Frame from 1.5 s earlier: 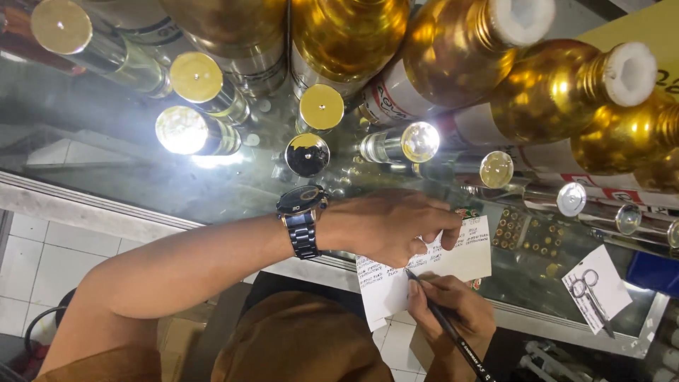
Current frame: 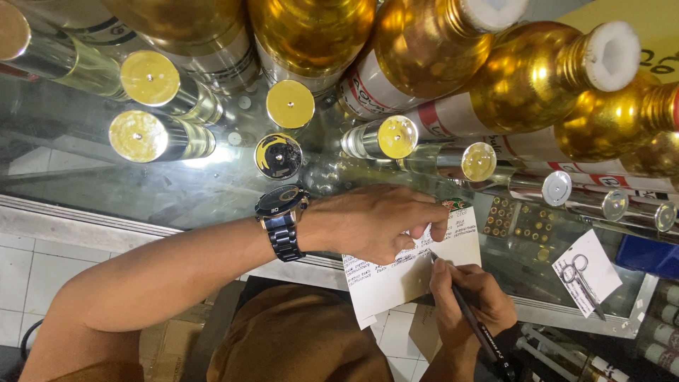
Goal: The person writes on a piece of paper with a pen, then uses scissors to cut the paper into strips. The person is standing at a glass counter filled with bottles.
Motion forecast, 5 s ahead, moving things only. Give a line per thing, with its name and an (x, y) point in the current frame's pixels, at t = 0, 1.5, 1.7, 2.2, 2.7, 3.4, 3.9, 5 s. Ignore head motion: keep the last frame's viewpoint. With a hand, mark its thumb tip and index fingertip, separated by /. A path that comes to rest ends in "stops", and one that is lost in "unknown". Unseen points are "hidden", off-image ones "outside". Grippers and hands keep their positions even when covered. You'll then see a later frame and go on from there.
white handwritten paper sheet: (410, 265) (410, 265) (409, 265) (378, 276) stops
black pen: (472, 318) (449, 325) (459, 325) (461, 324) (473, 317) (460, 316) stops
left hand: (402, 236)/(430, 237) (401, 237)/(428, 238) (405, 237)/(427, 238) (385, 241)/(420, 248) (381, 249)/(418, 245) (391, 252)/(418, 241) stops
right hand: (439, 261)/(447, 280) (412, 273)/(434, 308) (429, 266)/(437, 295) (426, 288)/(431, 284) (427, 276)/(442, 280) (419, 271)/(437, 284) (420, 268)/(439, 286) (421, 266)/(439, 283)

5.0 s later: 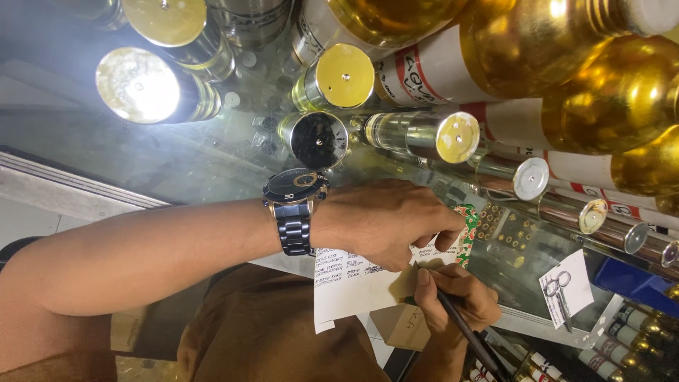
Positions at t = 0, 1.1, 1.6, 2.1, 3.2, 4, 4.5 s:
right hand: (423, 270)/(439, 289) (423, 271)/(441, 293) (426, 270)/(445, 293) (429, 270)/(451, 299) (428, 268)/(447, 295) (430, 268)/(450, 297) (433, 267)/(452, 298)

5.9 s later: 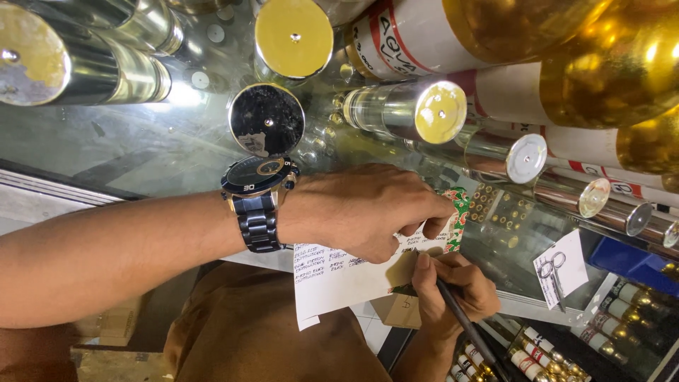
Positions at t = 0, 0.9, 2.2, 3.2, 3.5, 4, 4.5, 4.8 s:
black pen: (463, 317) (464, 317) (488, 330) (465, 315) stops
left hand: (371, 235)/(418, 239) (374, 237)/(415, 237) (390, 254)/(404, 239) (391, 236)/(404, 237) (391, 239)/(410, 241) stops
right hand: (424, 256)/(439, 280) (428, 255)/(444, 283) (457, 270)/(470, 277) (425, 261)/(443, 281) stops

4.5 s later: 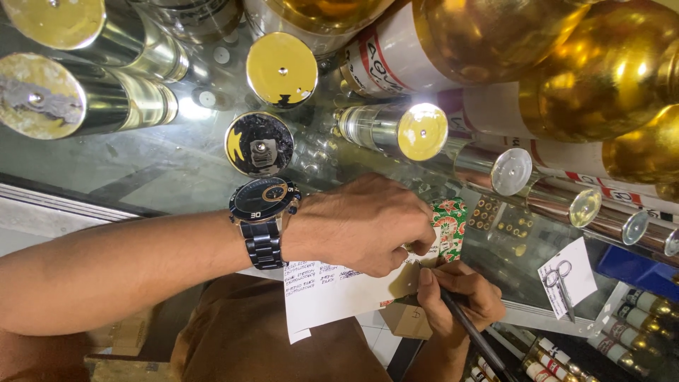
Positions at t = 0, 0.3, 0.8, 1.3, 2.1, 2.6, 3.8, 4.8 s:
black pen: (465, 323) (465, 323) (467, 324) (470, 325) (472, 328) (484, 324) stops
left hand: (393, 246)/(409, 252) (391, 247)/(411, 253) (393, 245)/(403, 252) (394, 245)/(404, 249) (388, 245)/(398, 251) (389, 243)/(392, 255) (393, 242)/(396, 254) (391, 238)/(388, 258)
right hand: (424, 270)/(443, 288) (424, 270)/(444, 290) (425, 268)/(447, 291) (428, 268)/(448, 292) (427, 267)/(445, 289) (438, 270)/(453, 278) (432, 264)/(452, 289) (435, 262)/(457, 290)

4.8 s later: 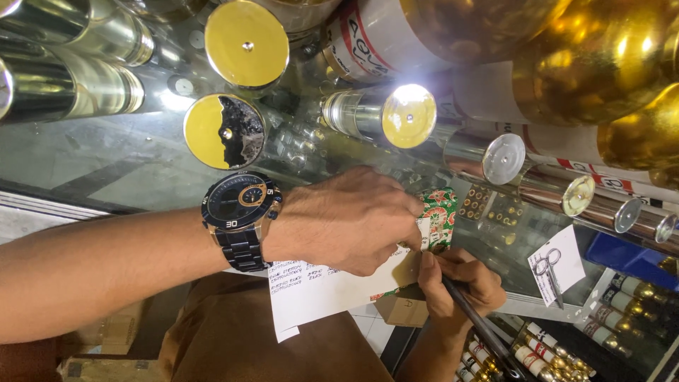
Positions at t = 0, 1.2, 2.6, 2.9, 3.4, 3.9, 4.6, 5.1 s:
white handwritten paper sheet: (344, 281) (346, 284) (106, 343) outside outside (346, 253) (398, 260) (398, 260)
black pen: (475, 318) (488, 320) (385, 219) (33, 145) outside outside stops
small metal scissors: (550, 274) (550, 274) (550, 274) (550, 274) (550, 274) (544, 268) (529, 320) (419, 366)
left hand: (381, 231)/(379, 251) (375, 261)/(397, 253) outside outside outside (300, 313)/(294, 258) outside/(528, 381) outside
right hand: (426, 254)/(448, 282) (442, 261)/(455, 281) (378, 242)/(371, 226) outside outside (558, 313)/(577, 304) (577, 378)/(576, 361) outside

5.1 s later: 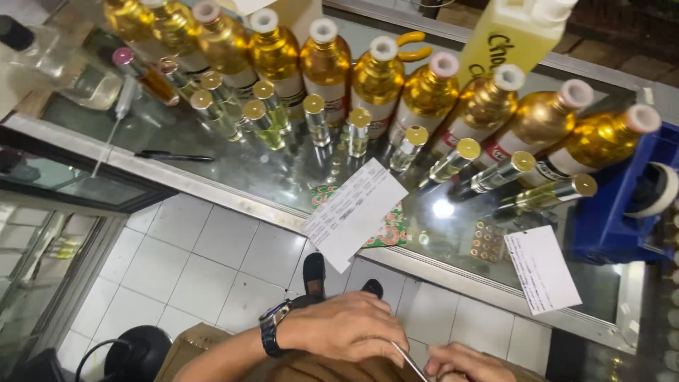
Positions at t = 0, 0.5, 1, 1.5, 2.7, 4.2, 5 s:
white handwritten paper sheet: (354, 213) (354, 213) (354, 236) (341, 222) (338, 225) (341, 229) (338, 247)
small metal scissors: (416, 366) (415, 334) (423, 291) (454, 335) (319, 320) (320, 319) (315, 327)
left hand: (400, 358)/(399, 356) (299, 282)/(307, 245) (303, 257)/(288, 248) (289, 259)/(296, 265) (302, 266)/(297, 273) (305, 273)/(297, 279) (303, 273)/(292, 280)
right hand: (442, 376)/(424, 367) (415, 349)/(393, 343) (368, 290)/(378, 289) (396, 338)/(406, 322) (276, 327)/(299, 321) (276, 327)/(298, 334) (269, 333)/(291, 334)

